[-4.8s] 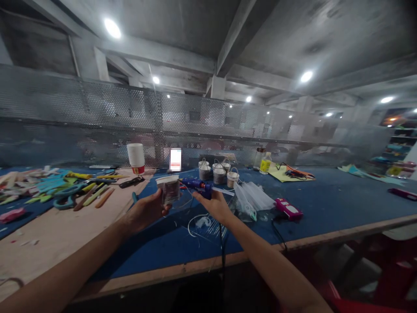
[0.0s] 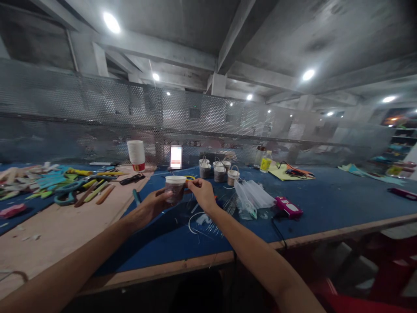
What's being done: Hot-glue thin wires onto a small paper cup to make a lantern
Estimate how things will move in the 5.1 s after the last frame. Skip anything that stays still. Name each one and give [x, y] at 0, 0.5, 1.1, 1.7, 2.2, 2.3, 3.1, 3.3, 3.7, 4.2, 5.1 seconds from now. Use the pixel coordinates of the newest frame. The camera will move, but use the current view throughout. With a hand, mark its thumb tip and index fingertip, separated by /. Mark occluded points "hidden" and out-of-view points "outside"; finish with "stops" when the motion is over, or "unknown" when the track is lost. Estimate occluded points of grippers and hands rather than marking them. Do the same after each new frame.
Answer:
small paper cup with white rim: [175, 189] [173, 190] [167, 185] [168, 179] [170, 176] [171, 177] [173, 180] stops
blue hot glue gun: [194, 193] [194, 193] [194, 193] [208, 196] [211, 171] [207, 172] [198, 184] [197, 185] [197, 186] [198, 186] [201, 183]
left hand: [176, 190]/[183, 186] [177, 192]/[182, 190] [170, 187]/[175, 183] [167, 182]/[169, 182] [171, 179]/[177, 176] [171, 180]/[177, 176] [174, 182]/[180, 180] stops
right hand: [186, 182]/[187, 186] [185, 184]/[185, 188] [180, 188]/[179, 194] [209, 202]/[213, 197] [205, 177]/[206, 178] [201, 179]/[200, 182] [192, 191]/[196, 193] [192, 192]/[198, 196] [194, 191]/[198, 195] stops

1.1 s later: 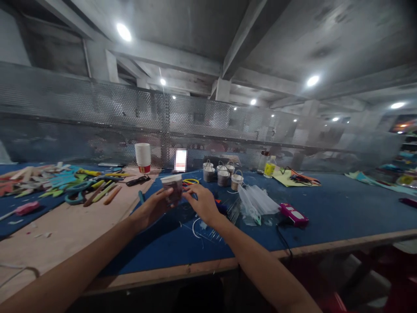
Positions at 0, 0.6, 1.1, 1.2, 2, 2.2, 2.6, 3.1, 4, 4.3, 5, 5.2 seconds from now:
small paper cup with white rim: [173, 188] [174, 182] [176, 179] [177, 180] [179, 183] stops
blue hot glue gun: [220, 207] [211, 200] [215, 175] [211, 175] [203, 187] [202, 188] [202, 189] [202, 189] [205, 187] stops
right hand: [186, 191]/[185, 197] [213, 206]/[217, 201] [210, 181]/[211, 182] [206, 183]/[205, 185] [197, 195]/[200, 197] [198, 195]/[203, 200] [199, 195]/[203, 198] [199, 194]/[204, 198] [201, 193]/[205, 195] [200, 193]/[204, 195] [200, 192]/[203, 191] [201, 191]/[203, 190]

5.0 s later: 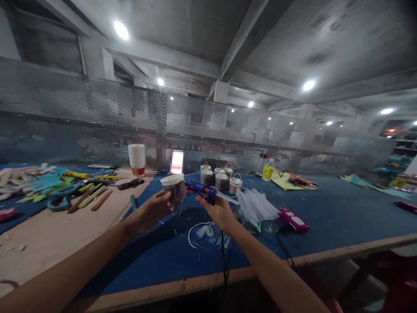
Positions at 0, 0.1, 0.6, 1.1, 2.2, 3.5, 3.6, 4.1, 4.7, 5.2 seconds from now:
small paper cup with white rim: [173, 189] [173, 189] [173, 189] [173, 189] [171, 190] [178, 196] stops
blue hot glue gun: [204, 190] [204, 190] [205, 189] [207, 188] hidden [197, 205] [197, 205] [197, 205] [197, 205] hidden
left hand: [172, 193]/[180, 188] [172, 193]/[181, 188] [170, 192]/[181, 188] [170, 192]/[180, 187] [176, 198]/[180, 187] [175, 198]/[185, 191] [176, 199]/[185, 192] [177, 201]/[187, 195] [178, 195]/[187, 193] [186, 199]/[187, 195]
right hand: [197, 197]/[200, 197] [198, 196]/[200, 195] [199, 195]/[199, 189] [201, 193]/[202, 192] [179, 202]/[183, 201] [196, 186]/[197, 190] [196, 187]/[196, 190] [194, 188]/[195, 192] [197, 187]/[197, 191] [192, 191]/[193, 193]

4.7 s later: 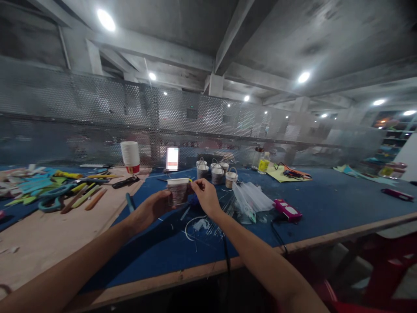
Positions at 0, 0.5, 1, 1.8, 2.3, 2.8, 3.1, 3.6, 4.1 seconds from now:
small paper cup with white rim: [179, 192] [176, 192] [176, 192] [175, 191] [171, 187] [166, 182] [166, 181] [166, 182] [171, 185]
blue hot glue gun: [194, 200] hidden hidden hidden hidden [199, 199] [199, 198] [211, 178] [198, 189]
left hand: [173, 190]/[182, 188] [181, 195]/[182, 191] [181, 195]/[183, 191] [178, 193]/[183, 189] [172, 188]/[180, 187] [164, 184]/[170, 183] [162, 185]/[163, 189] [165, 186]/[171, 185] [168, 189]/[175, 187]
right hand: [192, 182]/[193, 186] [187, 186]/[188, 189] [188, 187]/[189, 189] [188, 185]/[188, 187] [181, 195]/[178, 193] [198, 206]/[205, 200] [202, 205]/[206, 197] [202, 185]/[203, 190] [191, 198]/[198, 198]

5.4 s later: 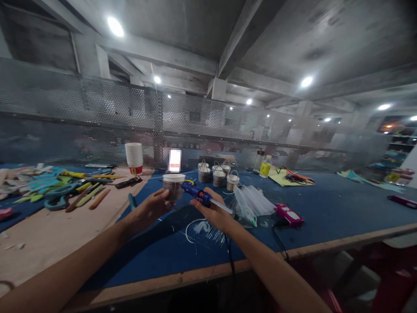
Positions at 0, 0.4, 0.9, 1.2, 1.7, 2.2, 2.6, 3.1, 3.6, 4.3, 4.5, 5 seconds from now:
blue hot glue gun: [198, 193] [199, 193] [200, 193] [201, 192] [203, 191] [205, 190] [205, 189] [206, 200] hidden hidden hidden hidden
right hand: [193, 201]/[203, 205] [194, 201]/[205, 205] [194, 200]/[205, 203] [195, 199]/[204, 202] [196, 198]/[199, 199] [197, 197]/[198, 200] [198, 195]/[199, 197] [207, 207]/[212, 199] [178, 194]/[183, 192] [189, 186]/[189, 187] stops

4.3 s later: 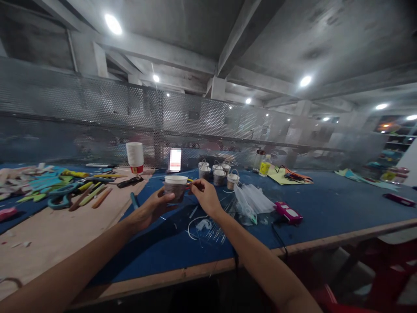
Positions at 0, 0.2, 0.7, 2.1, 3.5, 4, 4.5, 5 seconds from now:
blue hot glue gun: hidden hidden hidden hidden hidden [205, 201] [210, 177] [199, 189]
right hand: [190, 185]/[191, 186] [191, 183]/[192, 185] [191, 184]/[192, 186] [192, 184]/[193, 186] [196, 186]/[193, 185] [208, 206]/[211, 201] [202, 184]/[202, 188] [194, 197]/[195, 200]

